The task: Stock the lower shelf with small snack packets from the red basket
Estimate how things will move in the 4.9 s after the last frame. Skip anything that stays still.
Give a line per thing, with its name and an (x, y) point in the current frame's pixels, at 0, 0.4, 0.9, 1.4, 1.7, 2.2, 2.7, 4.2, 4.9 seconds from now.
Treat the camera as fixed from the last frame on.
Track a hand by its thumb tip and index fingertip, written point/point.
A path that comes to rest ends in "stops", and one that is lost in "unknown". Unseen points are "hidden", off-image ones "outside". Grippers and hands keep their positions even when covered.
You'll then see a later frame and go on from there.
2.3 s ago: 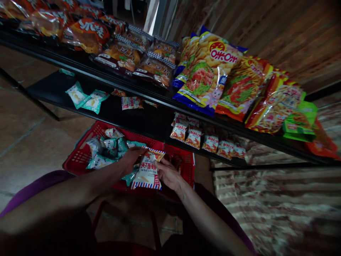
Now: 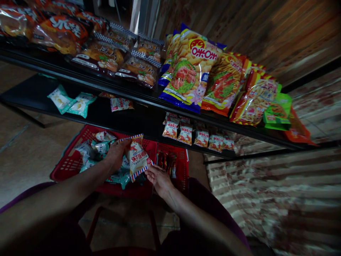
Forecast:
white and orange snack packet with striped edges: (137, 157) (138, 157) (153, 167) (155, 174) (142, 160) (143, 150) (138, 157) (149, 168) (148, 171)
left hand: (134, 139)/(133, 142) (135, 142)/(134, 142) (142, 174)/(137, 175) (147, 189)/(145, 188) (141, 173)/(137, 171) (146, 172)/(145, 167) (130, 145)/(129, 148) (149, 164)/(150, 161) (146, 180)/(145, 170)
right hand: (148, 165)/(150, 166) (152, 161)/(154, 160) (162, 150)/(161, 150) (160, 151)/(157, 152) (166, 148)/(169, 142) (155, 160)/(156, 158) (150, 166)/(148, 164) (161, 150)/(160, 152) (157, 153)/(157, 152)

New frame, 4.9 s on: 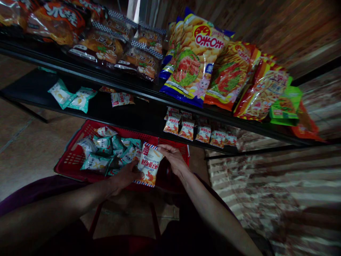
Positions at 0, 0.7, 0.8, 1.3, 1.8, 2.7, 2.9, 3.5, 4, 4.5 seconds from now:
white and orange snack packet with striped edges: (149, 165) (140, 146) (140, 146) (145, 142) (147, 142) (140, 148) (139, 148) (141, 148) (139, 156) (147, 160)
left hand: (146, 174)/(146, 165) (140, 160)/(138, 154) (140, 160)/(138, 154) (143, 162)/(144, 151) (142, 157)/(140, 148) (130, 138)/(134, 142) (125, 136)/(130, 140) (126, 135)/(129, 138) (129, 138)/(134, 141) unknown
right hand: (158, 148)/(158, 147) (151, 156)/(152, 151) (149, 160)/(149, 155) (154, 157)/(154, 153) (155, 156)/(158, 153) (148, 167)/(139, 162) (145, 170)/(140, 163) (146, 163)/(147, 163) (161, 149)/(157, 150) (163, 147)/(163, 148)

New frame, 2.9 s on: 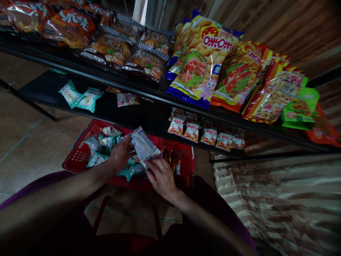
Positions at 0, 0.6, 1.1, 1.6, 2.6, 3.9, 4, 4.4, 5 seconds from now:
white and orange snack packet with striped edges: (144, 148) (145, 148) (143, 156) (151, 161) (151, 151) (147, 157) (147, 156) (142, 153) (152, 150)
right hand: (149, 170)/(144, 163) (150, 163)/(151, 164) (166, 150)/(161, 150) (167, 148)/(167, 150) (170, 143)/(169, 144) (155, 156)/(153, 151) (155, 154)/(154, 149) (152, 162)/(147, 155) (154, 161)/(157, 148)

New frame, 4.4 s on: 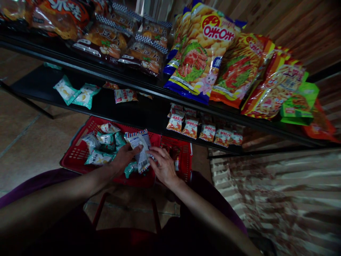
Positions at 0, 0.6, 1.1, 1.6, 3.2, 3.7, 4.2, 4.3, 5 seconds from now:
white and orange snack packet with striped edges: (141, 149) (151, 147) (145, 155) (137, 154) (131, 169) (139, 142) (145, 138) (146, 137) (150, 130)
left hand: (144, 146)/(143, 146) (143, 149)/(145, 149) (136, 138)/(137, 141) (130, 138)/(129, 140) (128, 148)/(127, 153) (137, 124)/(137, 127) (147, 120)/(145, 124) (148, 123)/(147, 125) (149, 124)/(149, 126)
right hand: (150, 158)/(145, 152) (153, 158)/(156, 145) (154, 162)/(152, 154) (146, 163)/(146, 158) (138, 179)/(140, 175) (145, 149)/(146, 148) (148, 144)/(151, 144) (149, 144)/(151, 144) (154, 137)/(157, 137)

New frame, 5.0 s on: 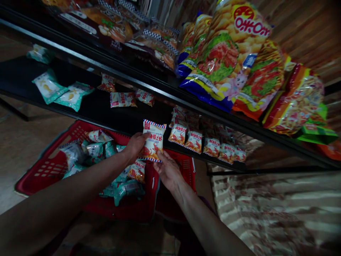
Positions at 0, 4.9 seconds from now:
white and red snack packet with striped edges: (123, 100) (113, 97)
left hand: (151, 134)/(150, 136) (132, 100)/(130, 93)

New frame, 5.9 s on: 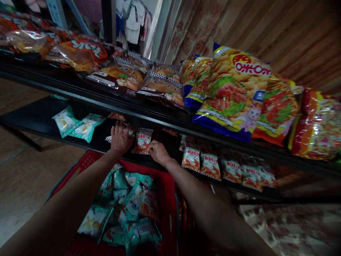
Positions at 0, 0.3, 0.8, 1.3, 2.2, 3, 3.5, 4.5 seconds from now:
white and orange snack packet with striped edges: (143, 141) (146, 151) (147, 172) (175, 195) (168, 218) (170, 225) (173, 216) (170, 193)
left hand: (134, 137)/(130, 126) (143, 161)/(141, 150) (146, 183)/(142, 171) (166, 214)/(162, 195) (155, 186)/(154, 187) (155, 182)/(151, 187) (161, 195)/(160, 195) (158, 195)/(157, 199)
right hand: (151, 151)/(146, 154) (153, 164)/(148, 168) (160, 184)/(156, 186) (186, 207)/(182, 192) (183, 242)/(172, 204) (182, 249)/(171, 211) (186, 236)/(174, 207) (184, 215)/(182, 201)

